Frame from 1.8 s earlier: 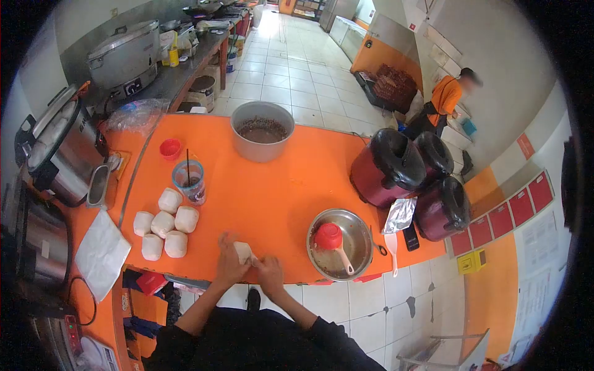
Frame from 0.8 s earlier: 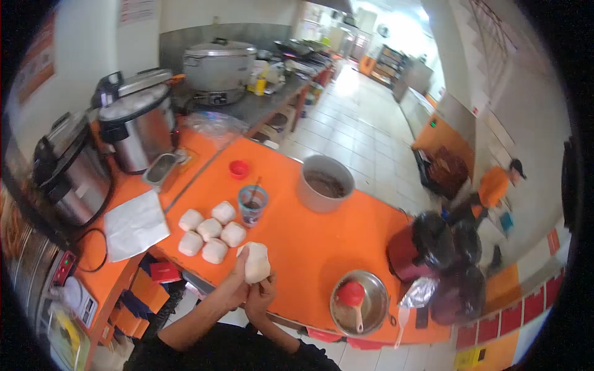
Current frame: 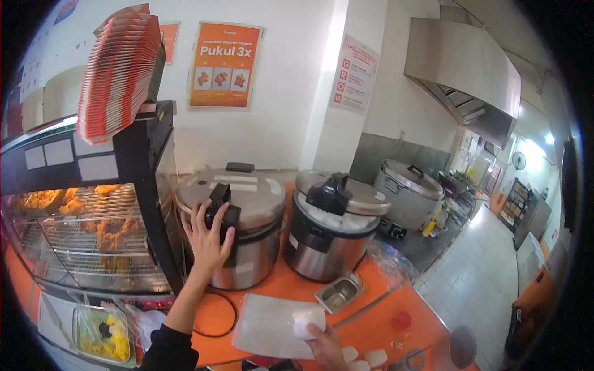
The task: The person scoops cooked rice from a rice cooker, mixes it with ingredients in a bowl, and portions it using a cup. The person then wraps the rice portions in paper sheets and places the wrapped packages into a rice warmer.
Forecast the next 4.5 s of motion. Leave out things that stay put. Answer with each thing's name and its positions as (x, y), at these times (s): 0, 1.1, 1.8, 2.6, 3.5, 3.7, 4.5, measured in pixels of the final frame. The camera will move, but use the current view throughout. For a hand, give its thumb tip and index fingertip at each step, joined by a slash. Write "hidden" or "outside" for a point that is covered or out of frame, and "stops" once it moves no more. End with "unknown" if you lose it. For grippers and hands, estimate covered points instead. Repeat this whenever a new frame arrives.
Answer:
rice warmer lid: (232, 197) (231, 133) (230, 134) (233, 134) (241, 143) (248, 151) (239, 137)
wrapped rice package: (348, 354) (348, 354) (348, 354) (348, 354) (348, 354) (348, 354) (297, 250)
left hand: (232, 234)/(226, 211) (242, 88)/(239, 90) (242, 90)/(239, 92) (243, 90)/(241, 90) (241, 94)/(240, 90) (249, 97)/(242, 85) (246, 86)/(239, 86)
right hand: (310, 327)/(312, 314) (219, 190)/(224, 173) (225, 196)/(239, 183) (196, 196)/(195, 190) (209, 207)/(213, 195) (307, 291)/(301, 276) (291, 245)/(285, 238)

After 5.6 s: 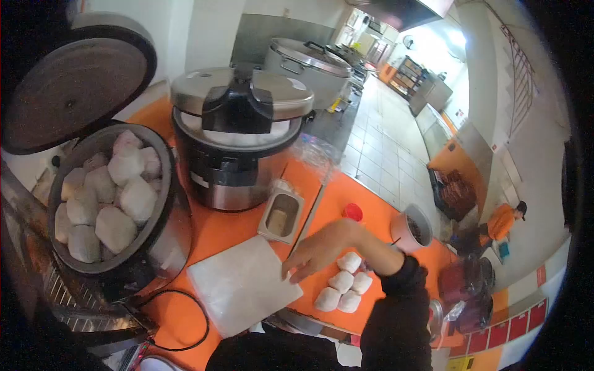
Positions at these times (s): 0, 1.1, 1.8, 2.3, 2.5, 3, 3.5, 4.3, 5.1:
rice warmer lid: (78, 88) (44, 85) (50, 84) (51, 83) (46, 87) (41, 88) (40, 87) (39, 89) (44, 85)
wrapped rice package: (74, 183) (74, 183) (74, 183) (74, 183) (74, 183) (74, 181) (74, 178) (101, 154) hidden
wrapped rice package: (327, 299) (71, 147) (136, 188) (240, 284) (234, 291) stops
right hand: (297, 288)/(285, 279) (77, 171)/(90, 133) (138, 222)/(126, 185) (229, 299)/(223, 274) (130, 299)/(129, 277) (77, 223)/(71, 177) (75, 196)/(65, 159) (93, 158)/(97, 143) (85, 200)/(75, 167)

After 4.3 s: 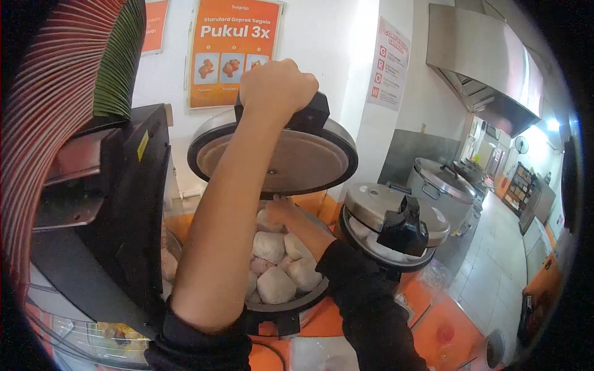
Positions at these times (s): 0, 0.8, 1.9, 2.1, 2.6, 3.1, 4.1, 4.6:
rice warmer lid: (273, 156) (278, 156) (282, 154) (280, 156) (280, 156) (285, 160) hidden hidden
wrapped rice package: hidden hidden hidden hidden hidden (286, 263) (293, 353) outside
wrapped rice package: (336, 365) (336, 365) (336, 365) (336, 365) (336, 365) (336, 365) (336, 365) (323, 341)
right hand: (265, 221)/(271, 210) (247, 249)/(243, 218) (243, 242)/(228, 212) (237, 244)/(218, 220) (243, 241)/(221, 221) (291, 260)/(275, 254) unknown

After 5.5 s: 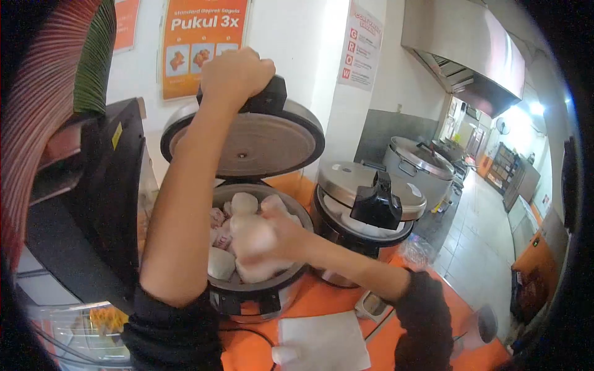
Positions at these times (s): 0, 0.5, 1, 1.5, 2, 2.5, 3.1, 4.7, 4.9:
rice warmer lid: (244, 141) (240, 140) (254, 151) (254, 149) (244, 142) (240, 138) (241, 139) hidden (250, 148)
wrapped rice package: (254, 238) (235, 227) (220, 219) (220, 219) hidden hidden hidden hidden hidden
wrapped rice package: (416, 347) (416, 347) (416, 347) (417, 348) (326, 277) hidden hidden (233, 237) (233, 237)
left hand: (261, 63)/(246, 64) (260, 63)/(247, 65) (265, 58)/(245, 58) (258, 57)/(242, 52) (262, 64)/(248, 64) stops
right hand: (248, 265)/(252, 223) (210, 225)/(220, 212) (354, 323)/(338, 305) (407, 345)/(424, 337) (325, 290)/(311, 254) (211, 206)/(214, 183) (215, 217)/(213, 187) unknown

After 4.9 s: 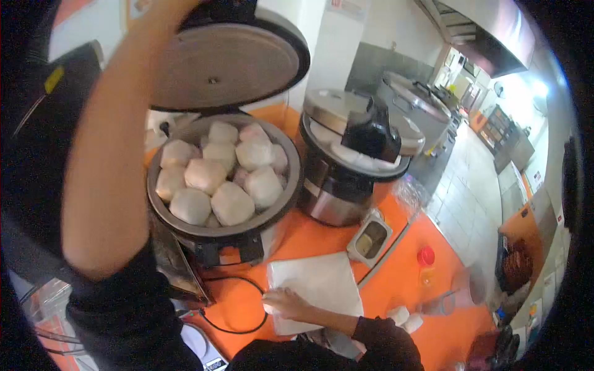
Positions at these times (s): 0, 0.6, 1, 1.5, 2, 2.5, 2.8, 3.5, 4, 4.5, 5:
rice warmer lid: (215, 65) (203, 59) (203, 55) (212, 59) (204, 56) (200, 56) (201, 54) (203, 55) (201, 57) (201, 55) (207, 54)
wrapped rice package: (272, 302) (229, 155) (213, 120) (311, 280) (303, 297) stops
wrapped rice package: (254, 153) (254, 153) (254, 153) (254, 153) (254, 153) (254, 153) (254, 153) (254, 153) (254, 153) (254, 155) (218, 136)
right hand: (281, 314)/(267, 300) (219, 181)/(217, 131) (205, 142)/(202, 109) (306, 297)/(305, 273) (265, 244)/(246, 228) (231, 161)/(199, 138) (195, 146)/(190, 124) (215, 151)/(201, 119) (224, 143)/(221, 127) (232, 159)/(235, 134) (202, 148)/(214, 123)

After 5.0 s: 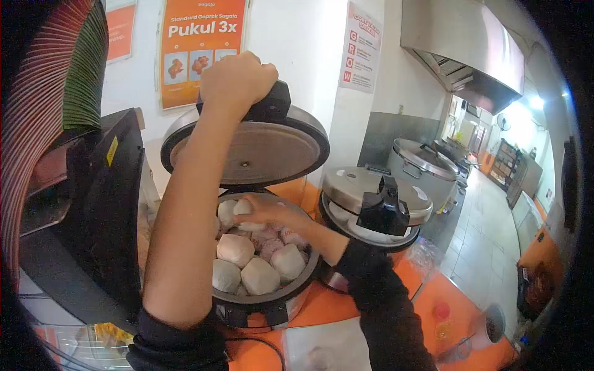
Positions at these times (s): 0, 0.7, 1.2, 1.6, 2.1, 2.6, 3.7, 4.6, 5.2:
rice warmer lid: (246, 148) (257, 158) (257, 155) (247, 151) (254, 151) (266, 160) (245, 153) (266, 160) (248, 153)
wrapped rice package: (321, 358) (321, 358) (313, 358) (289, 287) (262, 216) hidden hidden hidden hidden
wrapped rice package: (415, 367) (415, 367) (415, 367) (415, 367) (415, 367) (415, 364) (260, 235) (265, 239) (265, 239)
wrapped rice package: hidden hidden outside outside outside outside hidden outside (306, 236)
wrapped rice package: (248, 214) (240, 223) (234, 228) stops
left hand: (262, 68)/(247, 71) (262, 71)/(245, 71) (263, 64)/(239, 60) (261, 69)/(247, 68) (261, 72)/(249, 74) (269, 63)/(239, 55) (262, 69)/(248, 70) (256, 58)/(234, 54) (259, 67)/(246, 67)
right hand: (233, 224)/(243, 201) (244, 233)/(246, 217) (308, 369)/(307, 350) (290, 311)/(272, 269) (249, 230)/(253, 213) (409, 359)/(419, 356) (255, 259)/(252, 229) outside (298, 246)/(303, 220)

